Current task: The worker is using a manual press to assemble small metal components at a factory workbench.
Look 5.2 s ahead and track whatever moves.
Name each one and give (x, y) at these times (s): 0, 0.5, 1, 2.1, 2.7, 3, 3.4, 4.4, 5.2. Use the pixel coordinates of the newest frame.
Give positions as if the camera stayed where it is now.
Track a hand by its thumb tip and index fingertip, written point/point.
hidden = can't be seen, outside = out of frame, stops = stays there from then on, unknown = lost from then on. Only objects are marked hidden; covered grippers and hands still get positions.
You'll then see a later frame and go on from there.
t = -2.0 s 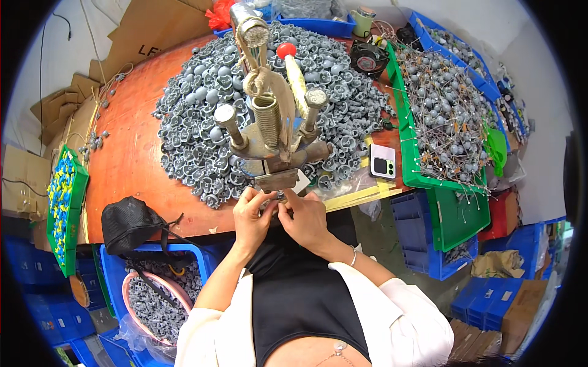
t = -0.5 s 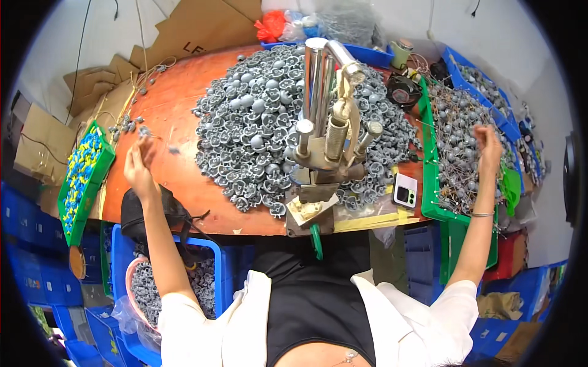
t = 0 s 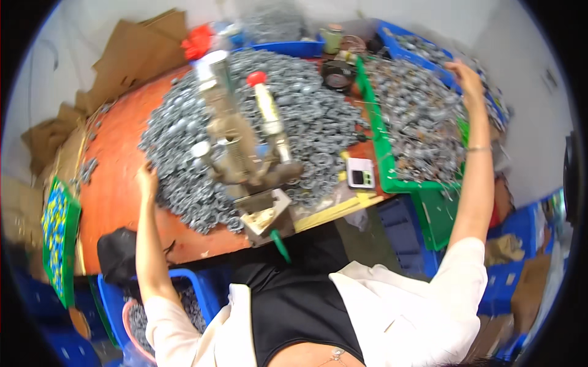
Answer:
gray ball with wire stem: hidden hidden hidden (276, 234) (272, 228) (288, 226) (297, 227) (285, 244) (265, 238)
gray plastic half shell: hidden hidden (244, 225) (264, 215) stops
small gray plastic piece: hidden hidden hidden hidden hidden hidden hidden (254, 252) (251, 228)
left hand: (158, 166)/(154, 158) (155, 163)/(151, 158) (254, 220)/(246, 212) (178, 213)/(176, 206) (254, 234)/(256, 227) (265, 258)/(265, 256) (280, 258)/(281, 243) (250, 257)/(252, 251) (241, 228)/(253, 216)
right hand: (463, 62)/(456, 61) (478, 63)/(468, 63) (479, 68)/(468, 66) (283, 235)/(286, 238) (272, 228)/(279, 235) (292, 224)/(295, 234) (303, 219)/(301, 230) (294, 239)/(295, 246) (270, 241)/(274, 253)

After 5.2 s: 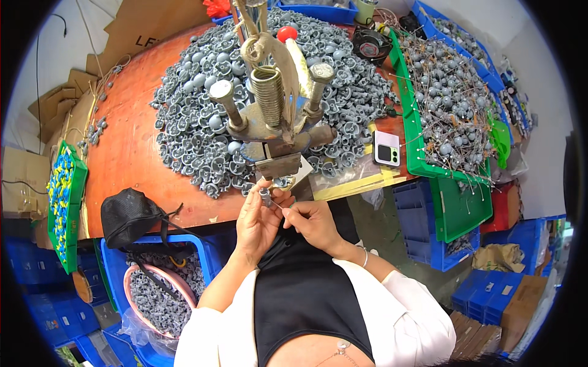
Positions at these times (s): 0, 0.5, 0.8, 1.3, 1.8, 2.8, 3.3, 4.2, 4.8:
gray ball with wire stem: (279, 207) (292, 215) (291, 195) (278, 184) (281, 180) (290, 234) (86, 148) hidden hidden
gray ball with wire stem: hidden hidden hidden hidden hidden hidden hidden (341, 211) (321, 220)
left hand: (255, 194)/(269, 182) (278, 220)/(285, 209) (245, 200)/(235, 186) (275, 190)/(270, 180) (278, 187)/(277, 175) (275, 227)/(276, 237) (101, 165)/(94, 158) (288, 185)/(283, 173) (193, 161)/(188, 152)
right hand: (285, 211)/(287, 224) (299, 204)/(296, 205) (300, 196)/(301, 192) (286, 189)/(289, 177) (317, 83)/(308, 71) (375, 130)/(377, 125) (442, 117)/(443, 117) (390, 197)/(388, 206) (334, 235)/(340, 239)

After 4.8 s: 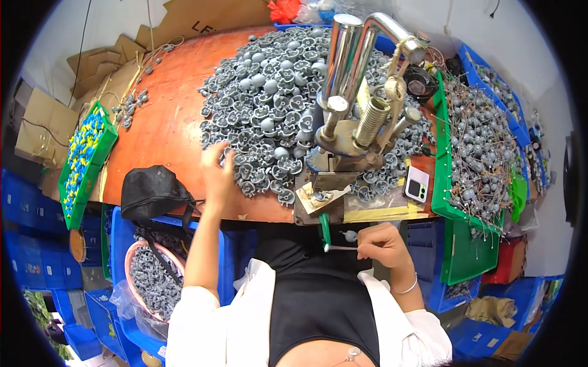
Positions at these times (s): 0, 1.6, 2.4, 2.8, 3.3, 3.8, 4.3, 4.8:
press lever with red knob: (364, 92) (364, 92) (364, 92) (364, 92) (364, 92) (409, 115) (365, 78) (365, 78)
gray ball with wire stem: (350, 237) (327, 218) (335, 224) (322, 209) (319, 197) (316, 194) (333, 229) hidden
left hand: (234, 155)/(232, 146) (295, 207)/(291, 191) (296, 212)/(300, 205) (319, 224)/(317, 207) (312, 200)/(312, 190) (312, 200)/(311, 191) (313, 233)/(309, 241) (150, 140)/(145, 133)
right hand: (359, 254)/(363, 258) (331, 216)/(338, 224) (335, 207)/(332, 210) (321, 213)/(322, 206) (326, 203)/(331, 194) (386, 155)/(402, 121) (456, 143)/(456, 143) (495, 143)/(497, 145)

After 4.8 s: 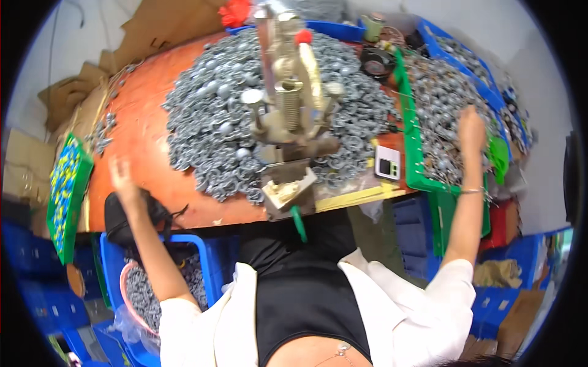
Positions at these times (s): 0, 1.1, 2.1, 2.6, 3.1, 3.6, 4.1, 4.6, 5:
gray ball with wire stem: hidden (334, 229) (327, 233) (321, 233) (329, 225) (324, 223) (300, 207) (288, 211) (294, 209)
gray plastic half shell: hidden (275, 191) (287, 190) (287, 190) (287, 190) (287, 190) (287, 190) (287, 190) hidden
small gray plastic piece: hidden hidden hidden hidden hidden hidden (252, 186) (274, 202) (278, 196)
left hand: (123, 161)/(117, 155) (281, 193)/(272, 181) (229, 146)/(227, 137) (247, 157)/(251, 150) (248, 147)/(249, 146) (251, 151)/(251, 147) (250, 192)/(252, 178) (270, 203)/(271, 193) (274, 204)/(272, 190)
right hand: (466, 111)/(469, 112) (353, 241)/(355, 237) (360, 222)/(364, 227) (354, 224)/(360, 228) (349, 226)/(355, 230) (344, 221)/(348, 223) (307, 210)/(315, 215) (294, 215)/(303, 220) (304, 218)/(312, 224)

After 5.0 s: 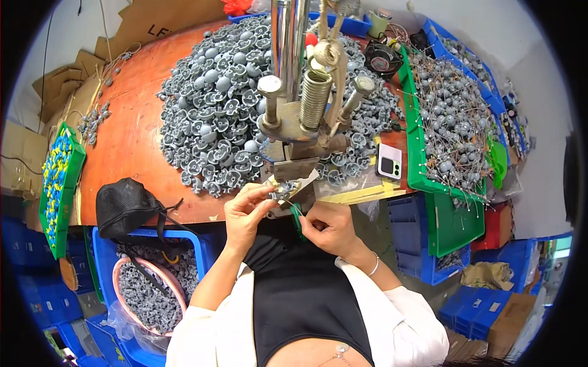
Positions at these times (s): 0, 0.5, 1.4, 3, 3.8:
press lever with red knob: (311, 50) (311, 50) (311, 50) (385, 143) (316, 72)
gray ball with wire stem: (296, 207) (293, 218) (292, 195) (279, 185) (513, 93)
left hand: (274, 202)/(273, 187) (277, 208)/(280, 198) (265, 204)/(255, 188) (273, 202)/(269, 203) outside/(290, 354)
right hand: (306, 217)/(314, 223) (303, 227)/(311, 229) (302, 204)/(303, 199) (401, 152)/(404, 146) (510, 96)/(502, 96)

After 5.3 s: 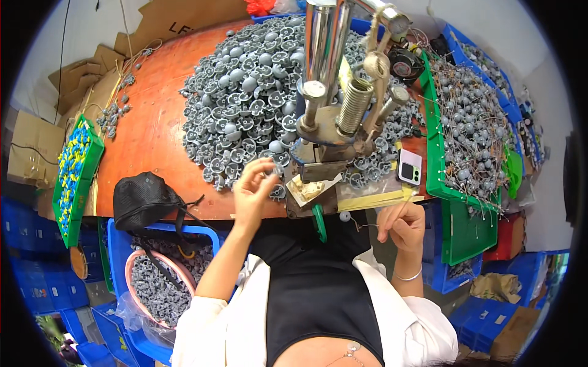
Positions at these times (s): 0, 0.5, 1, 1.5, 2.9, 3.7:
gray ball with wire stem: (346, 217) (343, 223) (337, 226) (328, 239) (317, 208) (312, 198)
gray plastic half shell: (274, 171) (301, 188) (306, 187) (310, 187) hidden hidden
left hand: (275, 175)/(272, 166) (317, 188)/(307, 179) (315, 191)/(312, 179) (230, 189)/(226, 180) (306, 220)/(309, 209) (307, 211)/(306, 197)
right hand: (396, 222)/(391, 228) (381, 229)/(380, 234) (362, 233)/(361, 237) (339, 246)/(340, 248) (318, 211)/(318, 217) (315, 203)/(313, 198)

